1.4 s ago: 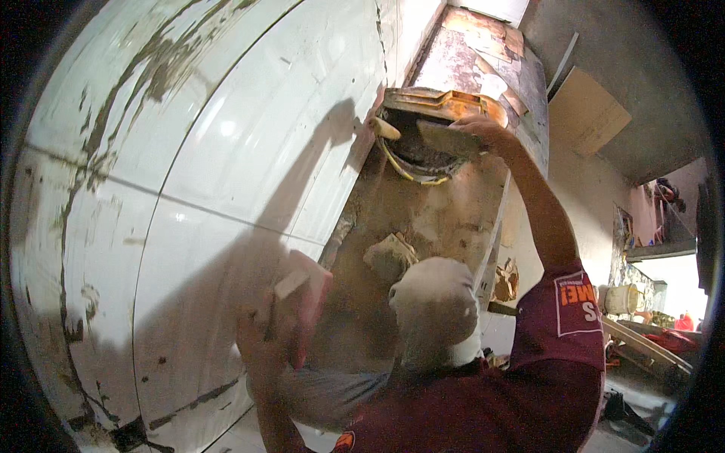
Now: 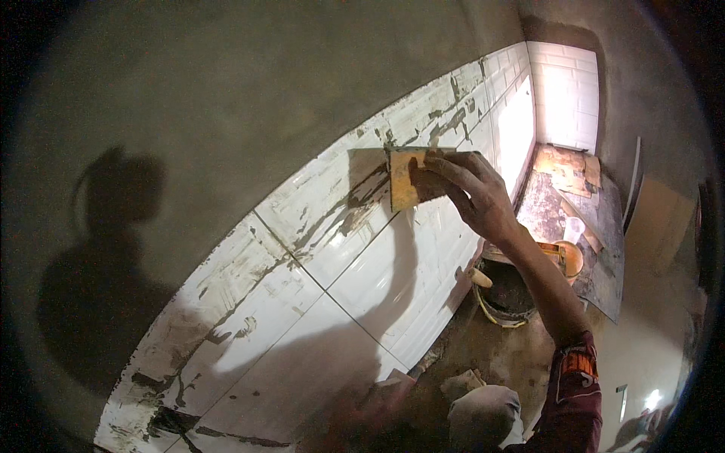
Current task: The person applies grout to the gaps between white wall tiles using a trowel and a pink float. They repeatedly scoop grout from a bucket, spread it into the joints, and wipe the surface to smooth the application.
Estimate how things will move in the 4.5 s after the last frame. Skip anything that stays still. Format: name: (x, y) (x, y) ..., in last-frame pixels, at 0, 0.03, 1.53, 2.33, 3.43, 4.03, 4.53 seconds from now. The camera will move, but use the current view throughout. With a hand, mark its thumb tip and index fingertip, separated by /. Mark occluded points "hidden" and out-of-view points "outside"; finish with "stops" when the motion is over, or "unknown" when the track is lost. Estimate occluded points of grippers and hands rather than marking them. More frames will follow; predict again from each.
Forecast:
metal trowel with yellow wooden handle: (417, 176) (415, 173) (322, 248) (329, 171) (234, 256) (434, 166) (562, 111)
pink sponge float: (374, 410) (375, 410) (381, 419) (316, 410) (314, 423) (262, 416) (187, 225)
left hand: (385, 408)/(375, 387) (385, 407)/(375, 386) (375, 411)/(366, 392) (306, 434)/(286, 410) (300, 442)/(298, 423) (248, 437)/(227, 417) (174, 264)/(157, 223)
right hand: (445, 187)/(431, 164) (444, 179)/(428, 157) (368, 239)/(332, 239) (381, 171)/(341, 153) (282, 236)/(230, 244) (445, 182)/(445, 147) (570, 119)/(561, 106)

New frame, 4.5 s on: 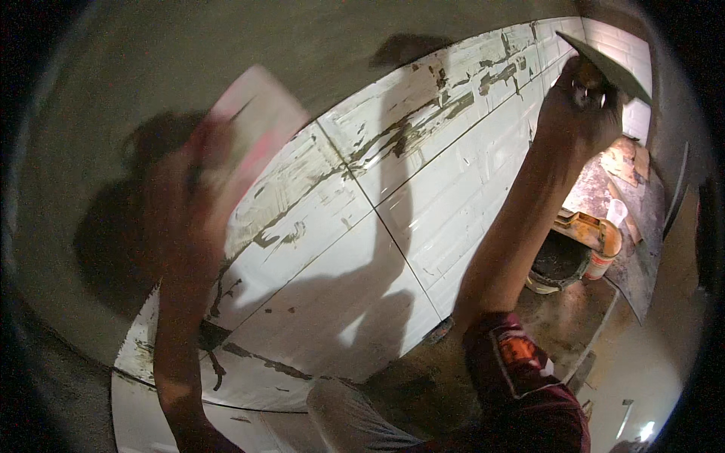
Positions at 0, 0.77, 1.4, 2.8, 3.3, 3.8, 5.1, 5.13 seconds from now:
metal trowel with yellow wooden handle: (603, 68) (502, 198) (417, 104) (194, 255) (266, 181) (158, 304) (251, 195) (258, 188)
pink sponge float: (244, 136) (390, 61) (158, 217) (96, 357) (103, 341) (105, 363) hidden hidden
left hand: (226, 172)/(214, 134) (344, 96)/(373, 56) (155, 273)/(160, 240) (86, 368)/(63, 368) (90, 354)/(66, 356) (91, 370)/(68, 370) unknown
right hand: (610, 77)/(602, 64) (514, 211)/(506, 192) (440, 109)/(440, 94) (199, 254)/(233, 229) (279, 176)/(302, 159) (161, 307)/(186, 283) (257, 203)/(287, 179) (264, 194)/(292, 169)

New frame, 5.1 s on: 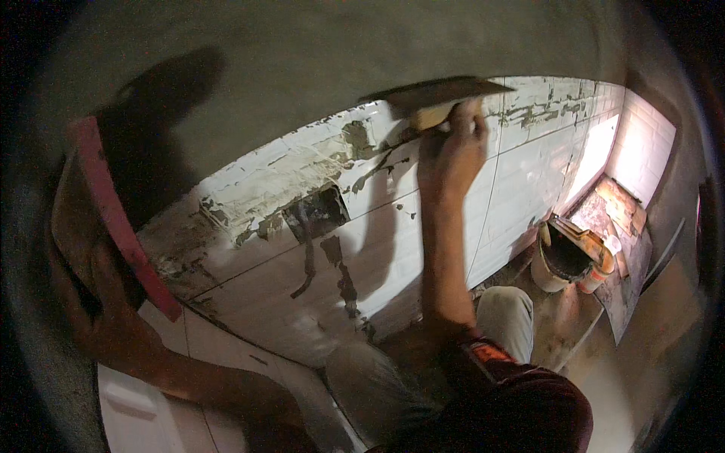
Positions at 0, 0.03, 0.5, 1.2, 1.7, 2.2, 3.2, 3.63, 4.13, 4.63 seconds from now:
metal trowel with yellow wooden handle: (442, 97) (450, 95) (322, 131) (505, 208) (495, 209) (505, 212) (525, 222) (542, 129) (537, 85) (511, 93)
pink sponge float: hidden hidden (150, 176) (443, 63) (371, 92) (456, 73) (520, 72) (200, 197) (161, 269) (139, 272)
right hand: (469, 103)/(468, 103) (477, 100)/(475, 98) (344, 136)/(363, 130) (521, 215)/(519, 209) (510, 217)/(504, 208) (516, 217)/(511, 207) (537, 231)/(531, 220) (561, 138)/(553, 124) (557, 80)/(544, 77) (538, 76)/(520, 68)

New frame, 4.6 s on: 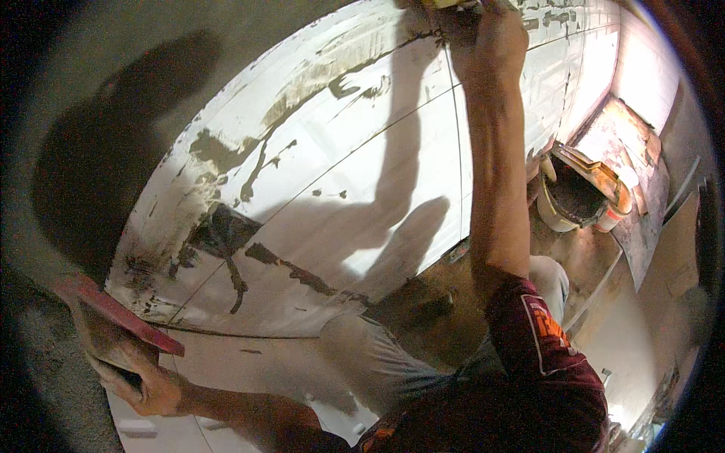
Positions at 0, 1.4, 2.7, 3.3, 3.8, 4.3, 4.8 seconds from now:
metal trowel with yellow wooden handle: (451, 3) (474, 181) (213, 113) (360, 34) (198, 163) (328, 43) (290, 202)
pink sponge float: (117, 325) hidden (108, 323) (122, 318) (121, 337) (124, 331) (98, 243)
left hand: (120, 338)/(92, 349) outside (117, 342)/(100, 342) (118, 344)/(101, 347) (112, 352)/(87, 340) (119, 353)/(100, 349) (104, 272)/(77, 269)
right hand: outside (492, 182)/(486, 168) (233, 92)/(270, 77) outside (223, 141)/(261, 121) outside/(383, 0) (312, 196)/(326, 172)

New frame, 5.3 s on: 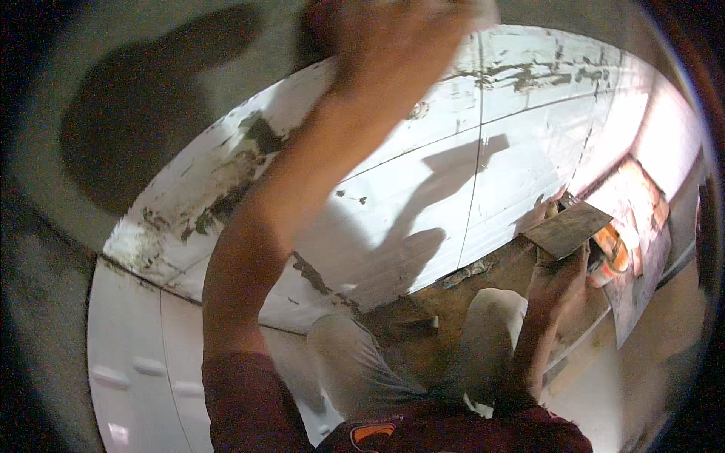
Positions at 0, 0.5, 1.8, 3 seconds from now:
metal trowel with yellow wooden handle: (566, 230) (585, 240) (652, 226) (401, 27)
pink sponge float: (402, 16) (316, 61) (408, 276) (159, 286)
left hand: (451, 13)/outside (266, 100)/(278, 58) (393, 299)/(394, 253) (147, 306)/(109, 292)
right hand: (560, 238)/(572, 223) (590, 253)/(589, 236) (627, 238)/(631, 233) (449, 28)/(450, 25)

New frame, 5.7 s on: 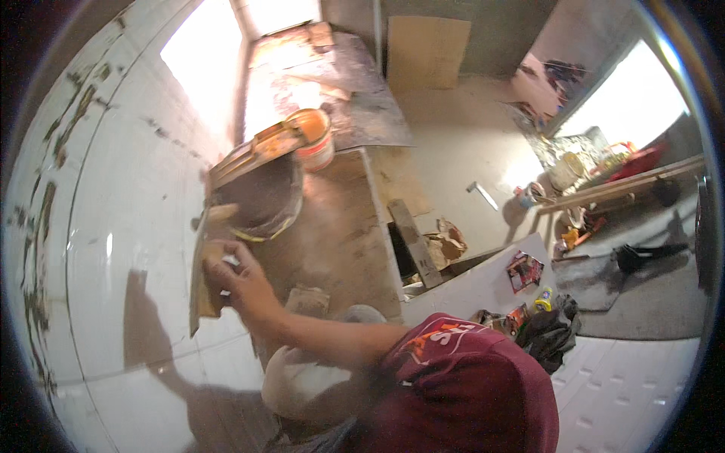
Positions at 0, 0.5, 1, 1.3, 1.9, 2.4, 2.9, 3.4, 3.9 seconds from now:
metal trowel with yellow wooden handle: (204, 270) (123, 278) hidden hidden hidden hidden (159, 418) outside (76, 234)
pink sponge float: hidden hidden hidden hidden hidden hidden outside outside (223, 427)
right hand: (211, 260)/(213, 248) (132, 264)/(118, 246) unknown

